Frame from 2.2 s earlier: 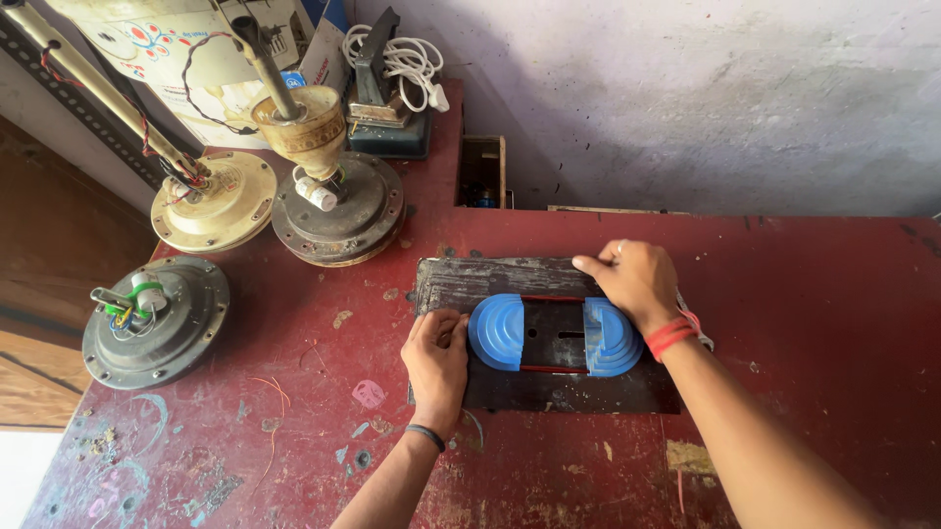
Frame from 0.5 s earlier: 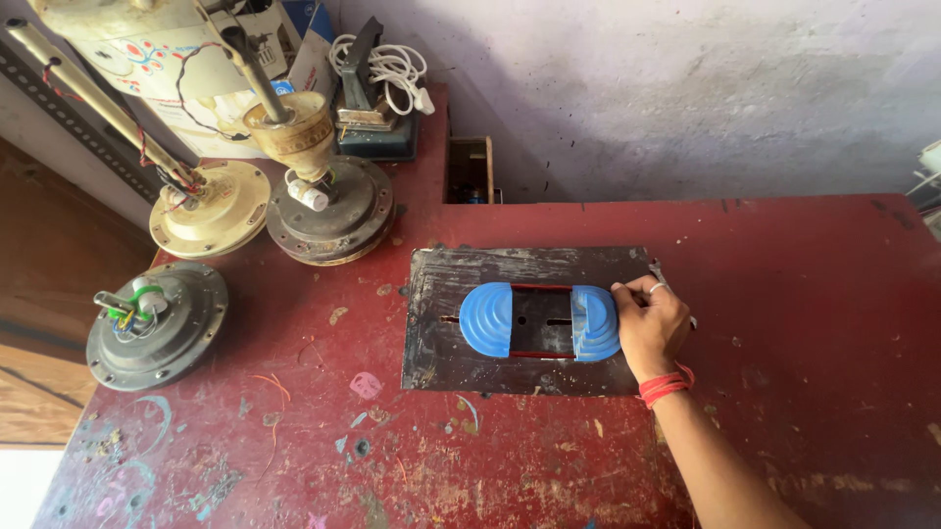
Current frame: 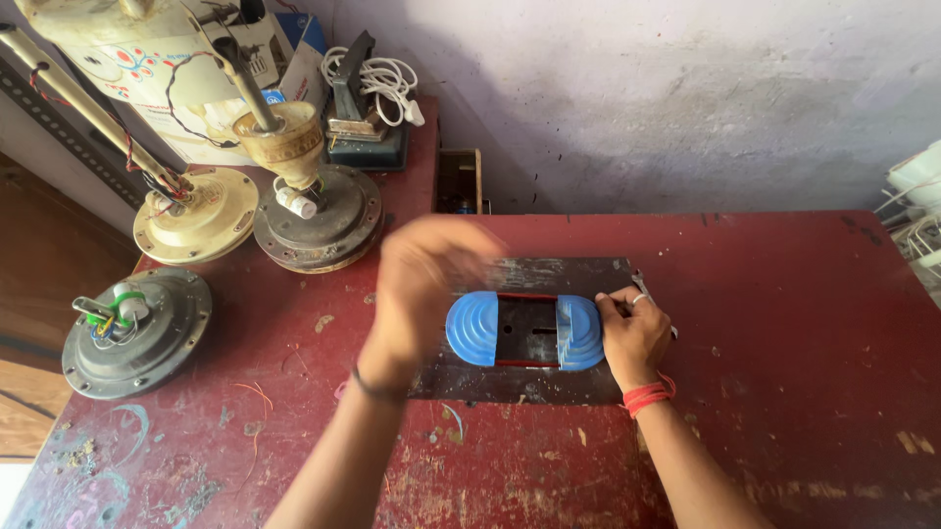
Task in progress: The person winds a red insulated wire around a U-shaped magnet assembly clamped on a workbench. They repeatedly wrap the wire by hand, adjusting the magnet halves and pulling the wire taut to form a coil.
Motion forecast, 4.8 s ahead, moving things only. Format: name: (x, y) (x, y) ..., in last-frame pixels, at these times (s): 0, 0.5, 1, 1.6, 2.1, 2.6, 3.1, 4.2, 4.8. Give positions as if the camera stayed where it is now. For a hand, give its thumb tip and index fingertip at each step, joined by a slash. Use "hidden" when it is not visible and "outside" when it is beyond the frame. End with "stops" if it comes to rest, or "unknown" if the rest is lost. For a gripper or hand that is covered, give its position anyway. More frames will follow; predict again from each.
thin red insulated wire: (604, 303) (610, 297) (619, 323) (597, 371) (502, 391) (477, 378) (515, 382) (481, 251) (563, 280)
left hand: (454, 255)/(483, 257) (450, 292)/(453, 288) (450, 292)/(453, 294) (452, 351)/(460, 295) (503, 386)/(467, 291) (491, 371)/(468, 297) (472, 369)/(474, 295) (440, 323)/(439, 291) (443, 321)/(451, 312)
right hand: (603, 293)/(607, 303) (608, 290)/(611, 288) (623, 328)/(618, 321) (581, 380)/(603, 355) (487, 417)/(511, 387) (437, 434)/(468, 418) (549, 402)/(530, 403) (488, 241)/(496, 239) (559, 279)/(569, 277)

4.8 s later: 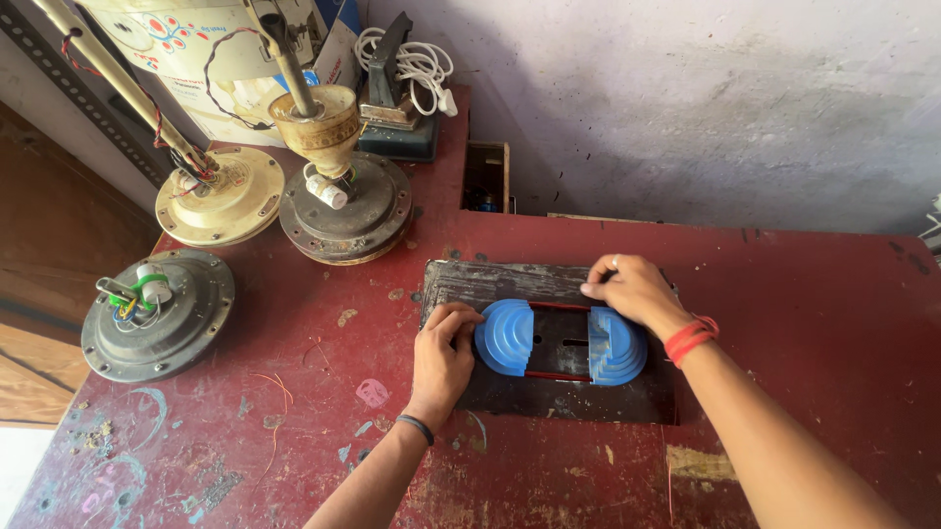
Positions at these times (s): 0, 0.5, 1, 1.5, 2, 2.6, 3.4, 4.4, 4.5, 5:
thin red insulated wire: (591, 291) (640, 320) (642, 368) (594, 393) (521, 397) (496, 401) (529, 329) (546, 283) (570, 285) (644, 324)
left hand: (468, 326)/(476, 318) (468, 329)/(480, 317) (468, 350)/(481, 316) (515, 383)/(499, 299) (532, 393)/(486, 295) (521, 380)/(490, 298) (482, 367)/(493, 306) (466, 333)/(478, 317) (466, 334)/(480, 316) (465, 349)/(481, 308)
right hand: (587, 290)/(597, 288) (643, 318)/(643, 327) (643, 376)/(643, 362) (589, 399)/(602, 384) (476, 420)/(530, 389) (483, 411)/(496, 411) (539, 331)/(541, 328) (544, 287)/(585, 285) (563, 287)/(595, 291) (646, 324)/(644, 324)

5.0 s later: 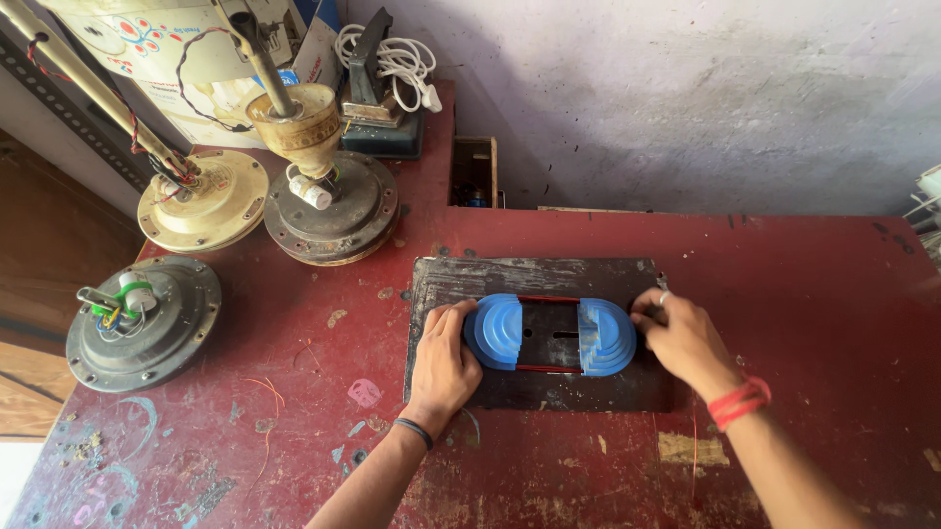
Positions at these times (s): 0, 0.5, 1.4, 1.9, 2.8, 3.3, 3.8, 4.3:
thin red insulated wire: (635, 316) (633, 370) (586, 383) (505, 411) (567, 375) (559, 325) (503, 254) (551, 261)
left hand: (456, 347)/(471, 306) (514, 389)/(486, 296) (519, 368)/(483, 296) (536, 393)/(480, 296) (497, 369)/(492, 303) (473, 362)/(485, 303) (454, 323)/(457, 295) (455, 330)/(464, 304)
right hand: (637, 316)/(636, 316) (632, 378)/(635, 361) (583, 392)/(593, 374) (479, 432)/(493, 423) (604, 385)/(587, 395) (581, 320)/(582, 312) (509, 242)/(517, 239) (536, 258)/(565, 252)

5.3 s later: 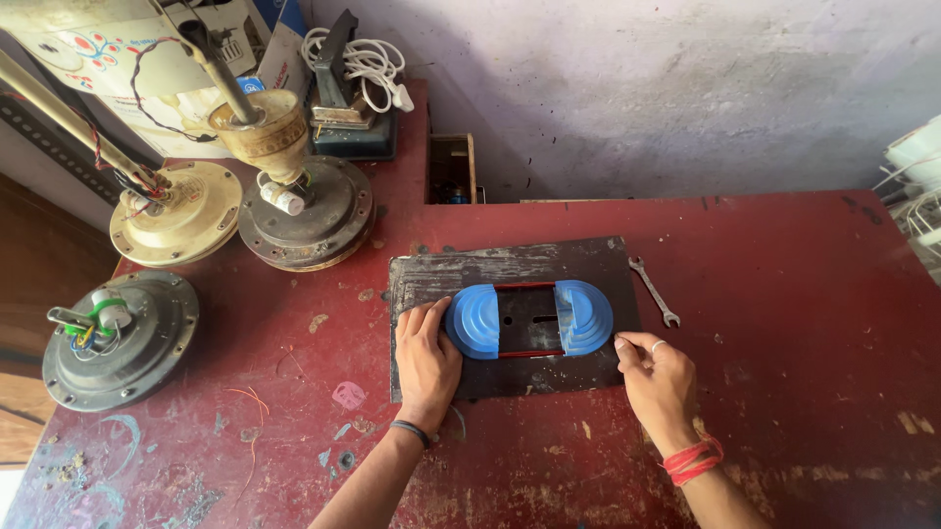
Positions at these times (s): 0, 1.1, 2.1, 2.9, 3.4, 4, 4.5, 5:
thin red insulated wire: (617, 339) (515, 393) (520, 392) (503, 246) (540, 249) (620, 310) (626, 358) (592, 333)
left hand: (438, 330)/(445, 299) (520, 385)/(462, 289) (467, 367)/(470, 297) (439, 325)/(443, 300) (440, 320)/(441, 311) (435, 321)/(440, 316) (450, 358)/(463, 300) (485, 363)/(455, 287)
right hand: (620, 341)/(622, 337) (494, 409)/(523, 375) (545, 401)/(546, 421) (514, 236)/(527, 233) (522, 241)/(558, 245) (623, 307)/(627, 312) (629, 366)/(625, 345) (597, 332)/(591, 329)

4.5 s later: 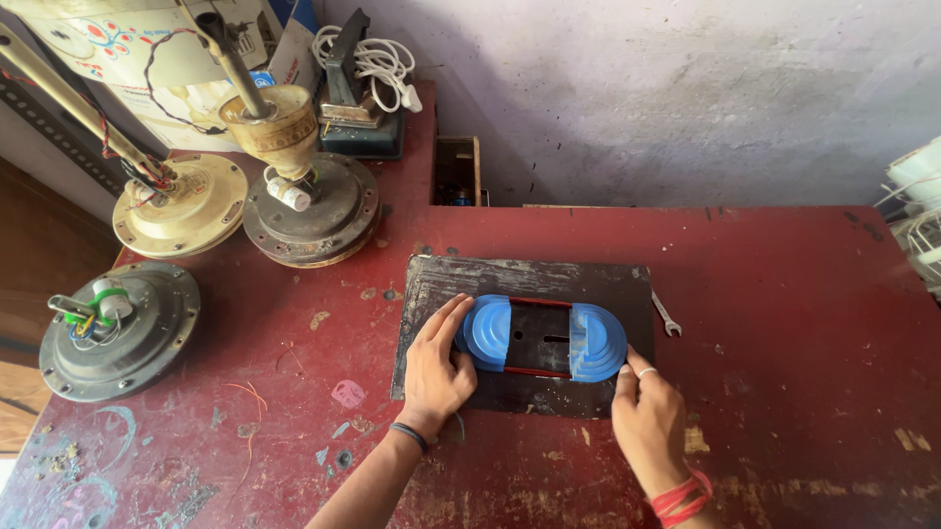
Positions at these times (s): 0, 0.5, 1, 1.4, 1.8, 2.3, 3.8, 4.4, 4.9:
black board with blue stepped winding halves: (538, 336) (522, 312) (524, 319) (525, 317) (525, 318) (525, 314) (525, 325) stops
thin red insulated wire: (626, 361) (594, 336) (519, 386) (491, 397) (486, 398) (511, 391) (531, 270) (532, 273) (539, 281)
left hand: (453, 357)/(467, 299) (487, 362)/(460, 286) (520, 382)/(459, 288) (518, 380)/(460, 287) (523, 370)/(459, 290) (492, 360)/(465, 288) (434, 320)/(435, 286) (439, 310)/(431, 311) (437, 310)/(430, 311)
right hand: (630, 369)/(625, 348) (598, 335)/(592, 332) (513, 399)/(528, 380) (476, 413)/(500, 397) (462, 431)/(501, 386) (515, 406)/(520, 420) (514, 265)/(549, 271) (510, 269)/(559, 277) (522, 278)/(558, 288)

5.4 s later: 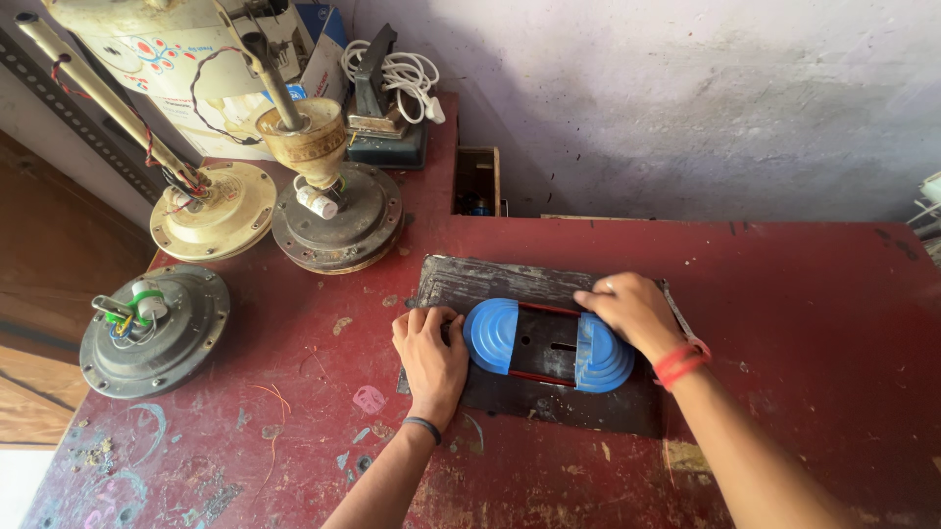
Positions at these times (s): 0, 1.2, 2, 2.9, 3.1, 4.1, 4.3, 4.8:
black board with blue stepped winding halves: (545, 344) (552, 334) (547, 325) stops
thin red insulated wire: (587, 301) (630, 308) (630, 336) (549, 385) (540, 384) (529, 391) (560, 375) (551, 310)
left hand: (459, 318)/(453, 315) (520, 379)/(490, 296) (520, 368)/(485, 286) (516, 365)/(490, 287) (519, 371)/(493, 290) (494, 367)/(488, 291) (490, 365)/(482, 291) (470, 359)/(479, 293)
right hand: (582, 296)/(599, 312) (630, 304)/(632, 308) (635, 341)/(631, 323) (537, 397)/(557, 374) (525, 397)/(548, 375) (555, 412)/(546, 420) (602, 390)/(583, 399) (575, 304)/(573, 299)

